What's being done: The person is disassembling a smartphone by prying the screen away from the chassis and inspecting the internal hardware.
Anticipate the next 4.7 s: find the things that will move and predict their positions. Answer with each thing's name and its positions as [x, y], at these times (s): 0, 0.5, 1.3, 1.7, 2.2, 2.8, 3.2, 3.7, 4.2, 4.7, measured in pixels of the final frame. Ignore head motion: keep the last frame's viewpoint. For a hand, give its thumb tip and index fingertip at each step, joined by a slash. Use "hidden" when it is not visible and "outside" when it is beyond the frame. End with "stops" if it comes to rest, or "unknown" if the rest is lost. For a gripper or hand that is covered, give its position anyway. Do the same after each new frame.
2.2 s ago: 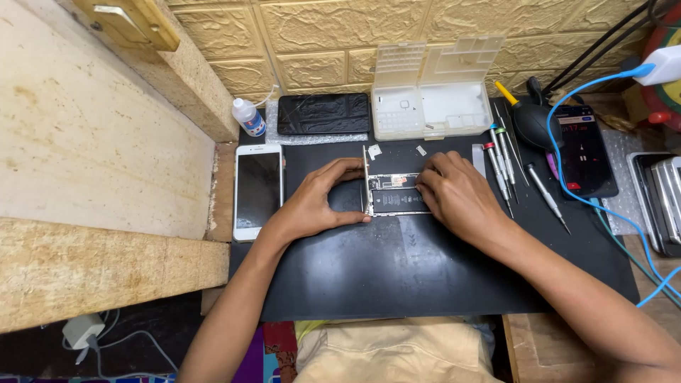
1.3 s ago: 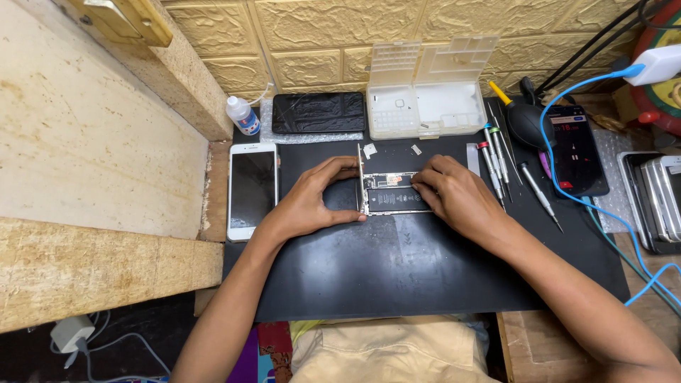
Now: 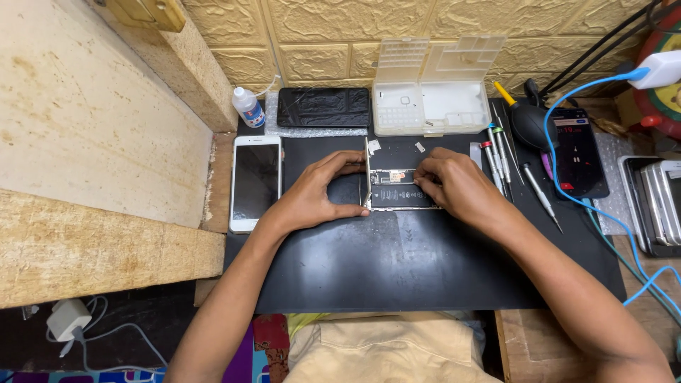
right hand: [421, 182]/[421, 182] [420, 181]/[423, 181] [422, 184]/[419, 181] [419, 183]/[419, 180] [419, 180]/[419, 179] [421, 180]/[420, 178] [419, 185]/[417, 179] [441, 178]/[437, 168] [476, 172]/[482, 170] [474, 169]/[477, 160]

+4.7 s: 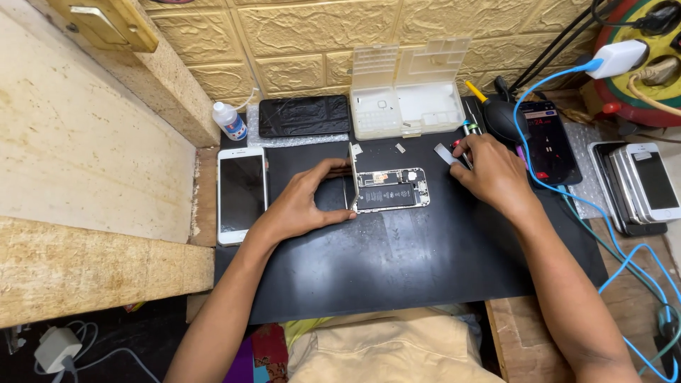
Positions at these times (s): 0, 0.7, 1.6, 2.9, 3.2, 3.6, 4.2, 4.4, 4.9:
flat metal pry tool: [446, 155] [442, 159] [450, 165] [424, 195] [423, 194] [424, 196] [412, 204] [416, 204] [408, 202]
right hand: [456, 167]/[458, 158] [449, 166]/[454, 157] [458, 170]/[457, 164] [420, 194]/[420, 195] [419, 194]/[421, 196] [419, 196]/[421, 198] [418, 214]/[416, 215] [416, 207]/[415, 209] [404, 202]/[406, 201]

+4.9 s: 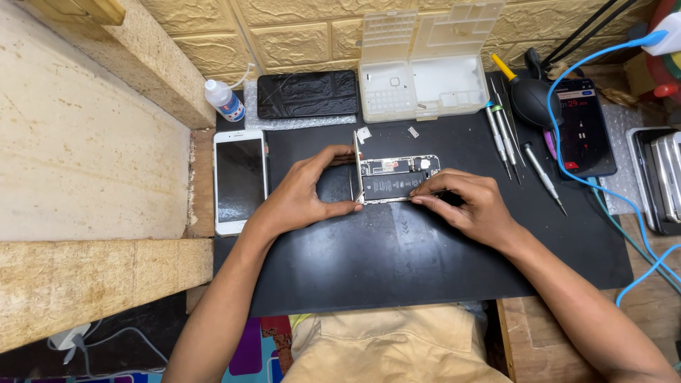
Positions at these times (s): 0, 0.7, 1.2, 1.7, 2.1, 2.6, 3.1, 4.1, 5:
black phone battery: [394, 186] [394, 186] [394, 186] [397, 187] [399, 183] [400, 187] [442, 144] [450, 149] [452, 148]
flat metal pry tool: [418, 200] [407, 203] [408, 207] [408, 207] [414, 201] [421, 206] [441, 192] [475, 169] [539, 147]
right hand: [414, 197]/[416, 197] [411, 211]/[412, 210] [416, 229]/[413, 217] [412, 220]/[418, 220] [417, 205]/[423, 208] [421, 208]/[426, 212] [465, 164]/[475, 170] [474, 173]/[482, 178] [530, 175]/[531, 143]

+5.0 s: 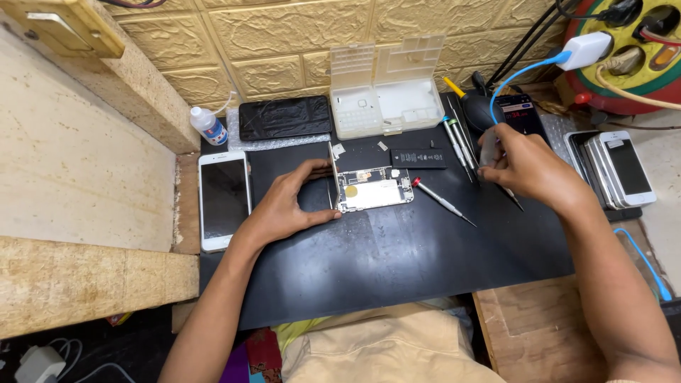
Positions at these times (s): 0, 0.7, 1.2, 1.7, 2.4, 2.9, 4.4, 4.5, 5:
black phone battery: [418, 159] [418, 159] [420, 159] [424, 153] [325, 141] [301, 150] [299, 158] stops
flat metal pry tool: [490, 151] [480, 163] [472, 171] stops
red-capped silver screwdriver: [443, 201] [443, 201] [443, 201] [443, 201] [443, 201] [443, 201] [437, 192] [459, 182] [494, 172]
right hand: [487, 176]/[484, 149] [437, 174]/[438, 147] [428, 173]/[424, 147] [434, 169]/[426, 142] [333, 159]/[329, 130] [315, 161]/[301, 139] [445, 206]/[450, 203] [464, 201]/[468, 197] [509, 185]/[516, 184]

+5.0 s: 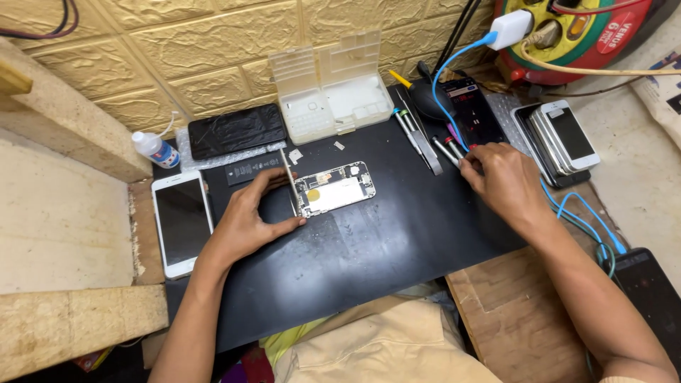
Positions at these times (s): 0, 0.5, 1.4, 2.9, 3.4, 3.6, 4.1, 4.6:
opened smartphone with raised screen: [333, 189] [330, 191] [338, 195] [324, 224] [322, 223] [325, 219] [332, 208] [331, 190]
left hand: [300, 223]/[289, 173] [302, 226]/[289, 172] [301, 226]/[288, 172] [305, 247]/[288, 194] [305, 248]/[288, 195] [305, 247]/[289, 195] [306, 242]/[289, 191] [302, 222]/[289, 171]
right hand: [464, 165]/[471, 163] [463, 163]/[471, 161] [363, 210]/[357, 177] [316, 206]/[319, 206] [316, 210]/[321, 207] [317, 208]/[315, 193] [358, 224]/[340, 186] [355, 205]/[340, 174]

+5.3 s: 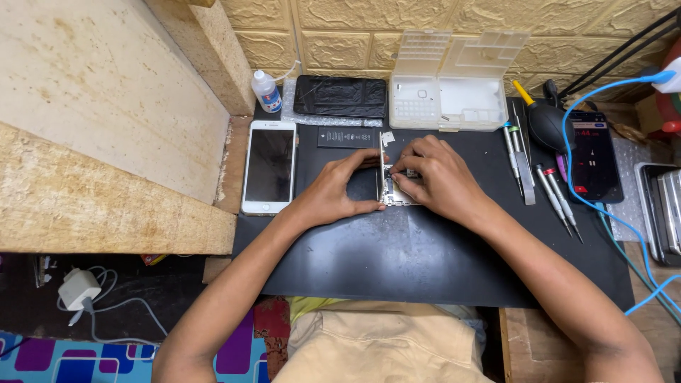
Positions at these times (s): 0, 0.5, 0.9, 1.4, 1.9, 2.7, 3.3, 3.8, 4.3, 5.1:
opened smartphone with raised screen: [400, 188] [393, 186] [393, 185] [395, 187] [390, 183] [384, 182] [381, 184] [382, 183] [407, 183] [387, 183]
right hand: [396, 178]/[398, 175] [395, 178]/[399, 177] [394, 176]/[398, 176] [396, 174]/[400, 173] [401, 181]/[403, 176] [395, 177]/[398, 178] [398, 176]/[401, 178] [397, 177]/[399, 175] [435, 173]/[430, 160] [398, 179]/[397, 175]

